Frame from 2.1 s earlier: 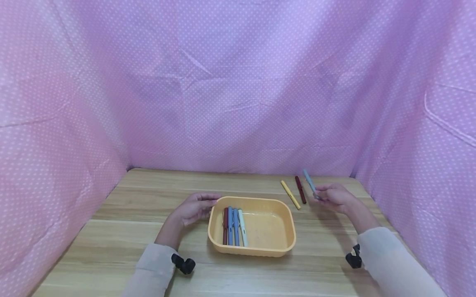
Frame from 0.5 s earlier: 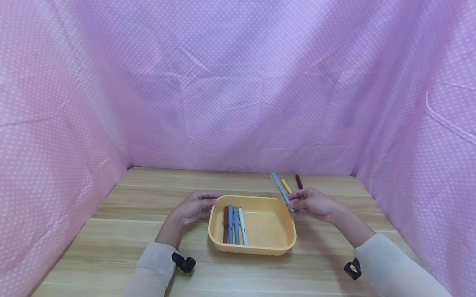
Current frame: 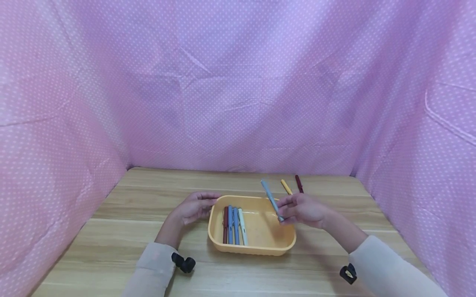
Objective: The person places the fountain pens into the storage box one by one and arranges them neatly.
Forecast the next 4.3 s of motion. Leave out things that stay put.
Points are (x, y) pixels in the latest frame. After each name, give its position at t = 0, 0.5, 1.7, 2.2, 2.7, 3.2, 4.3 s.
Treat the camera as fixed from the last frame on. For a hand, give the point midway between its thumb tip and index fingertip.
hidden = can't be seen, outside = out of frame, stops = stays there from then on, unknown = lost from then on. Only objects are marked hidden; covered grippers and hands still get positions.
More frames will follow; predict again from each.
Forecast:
light teal fountain pen: (272, 200) (262, 208) (251, 222) (249, 224) stops
right hand: (277, 214) (267, 223) (254, 235) (252, 238) (252, 240) (252, 242) (251, 238)

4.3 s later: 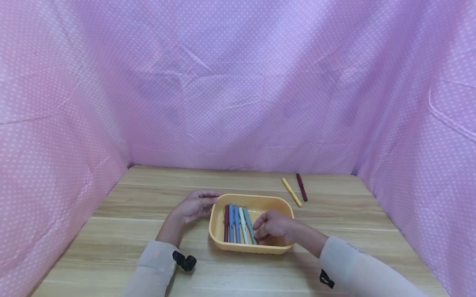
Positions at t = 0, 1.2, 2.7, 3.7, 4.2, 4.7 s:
right hand: (253, 236) (268, 208) (303, 191) (308, 191) (307, 190) (303, 190)

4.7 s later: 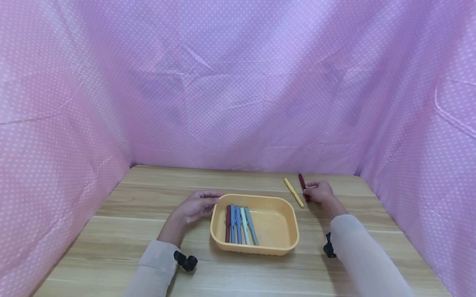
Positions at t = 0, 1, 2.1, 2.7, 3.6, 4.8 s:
dark red fountain pen: (304, 187) (304, 187) (305, 185) (306, 184) (300, 187) (290, 195)
right hand: (306, 191) (305, 193) (307, 191) (307, 188) (302, 191) (292, 199)

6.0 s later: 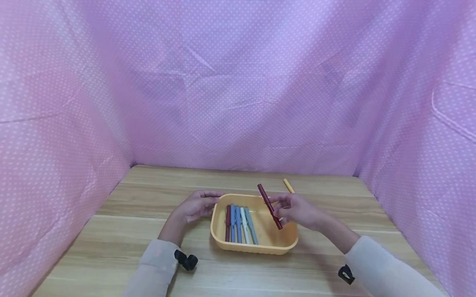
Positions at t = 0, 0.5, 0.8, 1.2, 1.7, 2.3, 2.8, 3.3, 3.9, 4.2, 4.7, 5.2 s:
dark red fountain pen: (270, 206) (264, 214) (260, 218) (260, 223) (259, 226) stops
right hand: (270, 211) (264, 217) (260, 221) (259, 229) (259, 232) (256, 231) (256, 231) (257, 230) (258, 226) (261, 219) (264, 203) (278, 189)

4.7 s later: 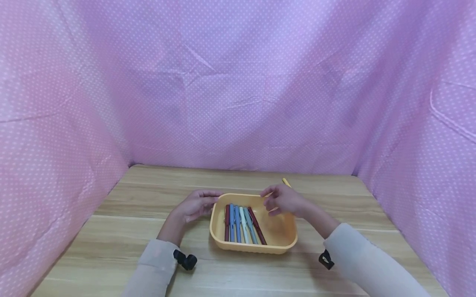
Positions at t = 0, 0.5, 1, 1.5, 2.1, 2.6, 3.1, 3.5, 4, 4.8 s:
yellow fountain pen: (286, 182) (286, 182) (286, 182) (286, 182) (286, 182) (292, 192) (292, 192) (294, 194) stops
right hand: (262, 203) (277, 189) (290, 189) (296, 190) (295, 192) (292, 196) (292, 196) (293, 197) (296, 196) (297, 196)

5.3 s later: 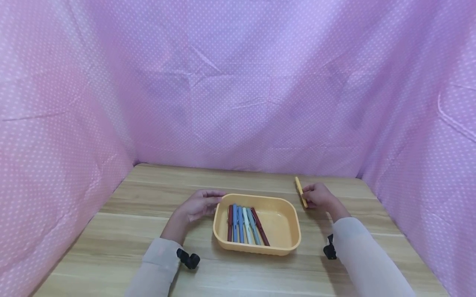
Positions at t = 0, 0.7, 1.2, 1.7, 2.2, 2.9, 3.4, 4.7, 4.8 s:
yellow fountain pen: (301, 191) (300, 186) (297, 188) (295, 189) (291, 194) (278, 207) (270, 216) (266, 225) (266, 226)
right hand: (302, 197) (301, 190) (299, 192) (297, 194) (293, 199) (280, 213) (272, 223) (269, 235) (269, 235)

